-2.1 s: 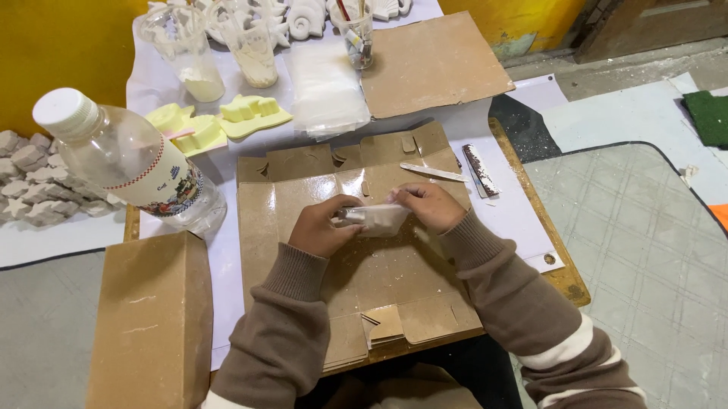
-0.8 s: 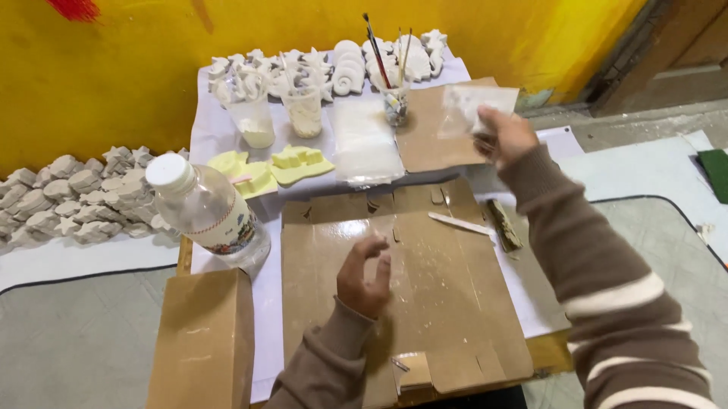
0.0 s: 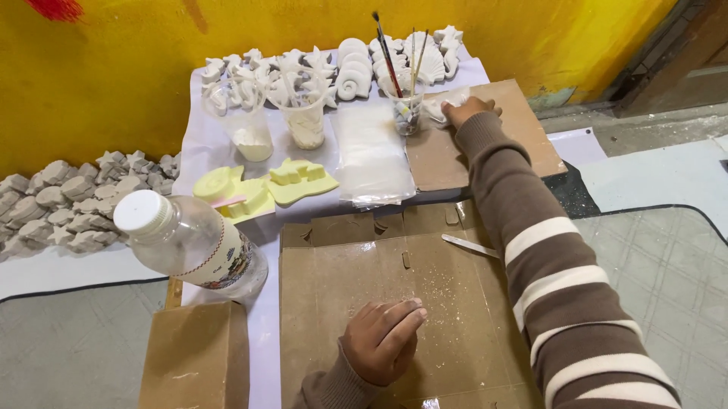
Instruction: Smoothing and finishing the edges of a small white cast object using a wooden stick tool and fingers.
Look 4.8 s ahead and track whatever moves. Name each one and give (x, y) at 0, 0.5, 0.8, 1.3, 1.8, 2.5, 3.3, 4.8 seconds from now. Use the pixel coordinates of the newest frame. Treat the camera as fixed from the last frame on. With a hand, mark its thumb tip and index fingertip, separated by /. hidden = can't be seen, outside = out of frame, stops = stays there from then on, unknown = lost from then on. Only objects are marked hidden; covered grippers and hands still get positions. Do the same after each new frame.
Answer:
white shell-shaped plaster cast: hidden hidden hidden (479, 40) (403, 320) (378, 298) (380, 295) (389, 292)
flat wooden stick: (471, 245) (471, 245) (471, 245) (471, 245) (471, 245) (462, 233) (456, 247) (446, 257)
left hand: (415, 321)/(421, 316) (424, 329)/(428, 316) (436, 321)/(434, 316) (412, 311)/(424, 307) (388, 279)/(415, 287) (377, 291)/(371, 276) (390, 288)/(370, 271) (392, 287)/(385, 263)
right hand: (442, 102)/(468, 109) (443, 79)/(434, 60) (431, 88)/(430, 52) (472, 47)/(487, 32) (426, 377)/(416, 338) (462, 241)/(464, 237) (459, 249)/(449, 244) (455, 270)/(448, 262)

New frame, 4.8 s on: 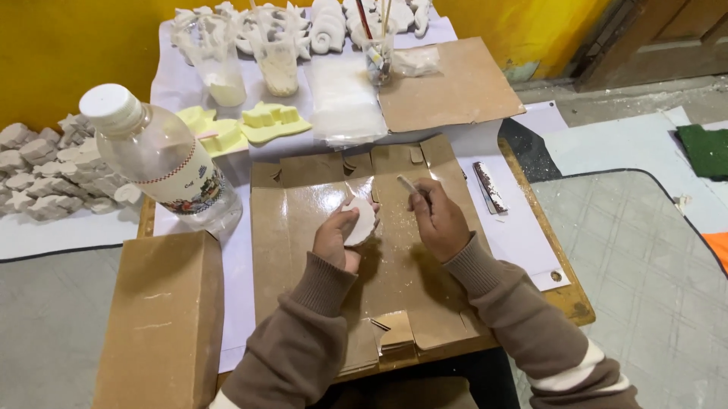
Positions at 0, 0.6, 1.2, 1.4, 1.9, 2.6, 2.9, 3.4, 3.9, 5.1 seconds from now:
white shell-shaped plaster cast: (358, 222) (370, 223) (371, 221) (371, 221) (374, 223) (375, 217) (359, 211) (346, 202) (354, 202) (364, 207)
flat wooden stick: (413, 190) (393, 198) (401, 195) (392, 200) (389, 200) (387, 196) (410, 183) stops
plaster-stained metal blade tool: (490, 187) (490, 187) (490, 187) (490, 187) (490, 187) (490, 187) (490, 187) (489, 159) (443, 189) (397, 202)
left hand: (361, 213)/(355, 197) (380, 220)/(364, 205) (373, 210)/(367, 203) (374, 212)/(365, 203) (383, 215)/(368, 204) (380, 224)/(365, 200) (361, 218)/(350, 197) (342, 204)/(337, 195) (355, 210)/(340, 195) (368, 212)/(354, 187)
right hand: (420, 196)/(413, 190) (403, 205)/(396, 195) (412, 208)/(406, 195) (408, 208)/(401, 199) (406, 208)/(398, 201) (409, 204)/(398, 197) (416, 190)/(418, 181) (479, 171)/(493, 162) (448, 175)/(438, 170) (397, 210)/(391, 195)

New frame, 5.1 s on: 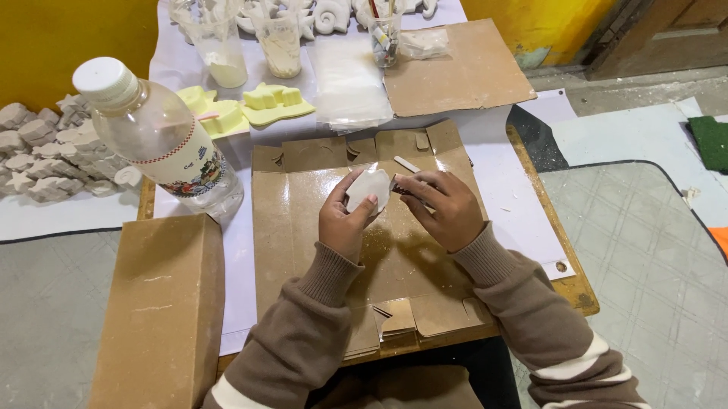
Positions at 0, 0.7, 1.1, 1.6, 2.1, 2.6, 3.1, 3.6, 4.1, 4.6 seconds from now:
white shell-shaped plaster cast: (369, 191) (373, 195) (374, 201) (379, 202) (379, 205) (379, 203) (355, 194) (341, 186) (349, 189) (367, 192)
plaster-stained metal blade tool: (403, 186) (423, 190) (420, 200) (424, 197) (424, 198) (424, 196) (438, 187) (427, 183) (416, 194) (413, 196)
left hand: (373, 196)/(358, 171) (375, 200)/(359, 186) (384, 201)/(367, 185) (395, 207)/(378, 189) (397, 207)/(381, 191) (398, 206)/(381, 190) (360, 194)/(346, 187) (349, 183)/(324, 180) (358, 183)/(343, 179) (379, 198)/(361, 184)
right hand: (403, 194)/(397, 179) (417, 190)/(414, 200) (408, 203)/(413, 196) (410, 201)/(421, 194) (410, 201)/(421, 195) (410, 199)/(422, 194) (427, 187)/(436, 184) (423, 188)/(424, 177) (407, 198)/(410, 187) (404, 201)/(408, 191)

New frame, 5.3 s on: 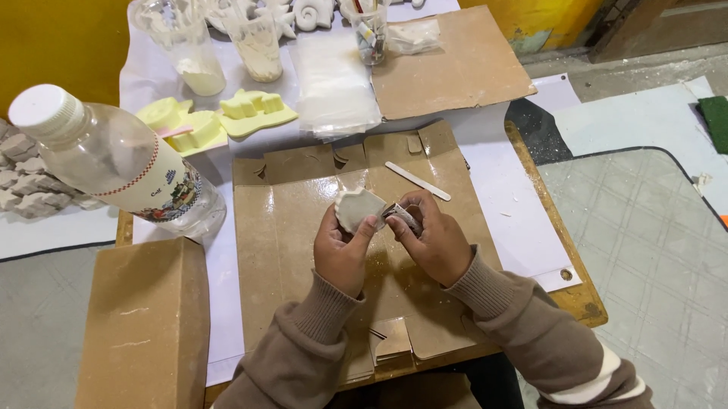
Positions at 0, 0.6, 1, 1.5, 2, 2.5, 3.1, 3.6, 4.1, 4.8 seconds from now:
white shell-shaped plaster cast: (361, 211) (365, 213) (367, 214) (370, 217) (373, 220) (374, 219) (379, 224) (381, 224) (378, 224) (370, 217)
left hand: (372, 221)/(357, 204) (377, 222)/(364, 207) (379, 224)/(363, 203) (381, 230)/(368, 209) (384, 232)/(372, 211) (384, 233)/(372, 210) (390, 237)/(378, 213) (390, 239)/(379, 214) (388, 237)/(378, 214) (379, 231)/(367, 208)
right hand: (392, 218)/(401, 205) (394, 217)/(406, 203) (396, 215)/(408, 202) (401, 217)/(413, 205) (400, 217)/(411, 206) (403, 216)/(413, 204) (406, 214)/(416, 202) (409, 217)/(417, 205) (406, 217)/(416, 207) (403, 219)/(412, 209)

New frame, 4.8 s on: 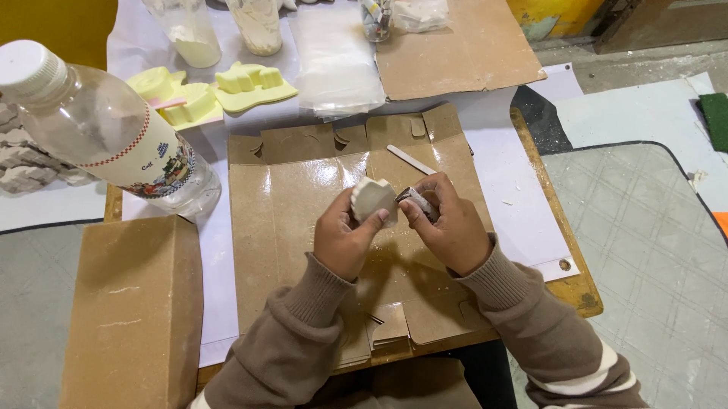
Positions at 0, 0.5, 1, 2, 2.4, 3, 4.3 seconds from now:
white shell-shaped plaster cast: (373, 200) (369, 200) (369, 198) (379, 206) (384, 212) stops
left hand: (382, 214)/(371, 191) (375, 210)/(364, 189) (379, 210)/(368, 190) (388, 220)/(374, 179) (392, 227)/(381, 183) (394, 229)/(384, 185) (396, 231)/(389, 188)

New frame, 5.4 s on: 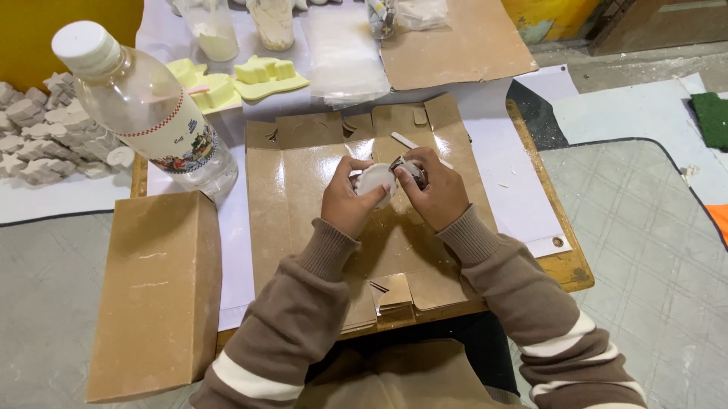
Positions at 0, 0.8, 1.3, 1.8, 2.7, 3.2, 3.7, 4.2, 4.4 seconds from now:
white shell-shaped plaster cast: (375, 183) (378, 185) (375, 184) (376, 186) (353, 163) (348, 163) (358, 169) (366, 170) (366, 168)
plaster-stained metal blade tool: (408, 170) (410, 171) (410, 173) (412, 173) (419, 159) (410, 163) (402, 175) stops
left hand: (385, 186)/(366, 165) (390, 187)/(378, 160) (389, 191)/(382, 162) (386, 194)/(381, 165) (366, 164)/(350, 150) (353, 161)/(338, 156) (365, 160)/(356, 153) (380, 171)/(367, 153) (378, 173)/(366, 156)
right hand: (396, 171)/(407, 158) (399, 173)/(407, 160) (400, 173)/(407, 161) (400, 175)/(408, 162) (413, 159)/(422, 146) (403, 165)/(409, 148) (393, 179)/(399, 161) (396, 177)/(401, 159) (398, 175)/(403, 158)

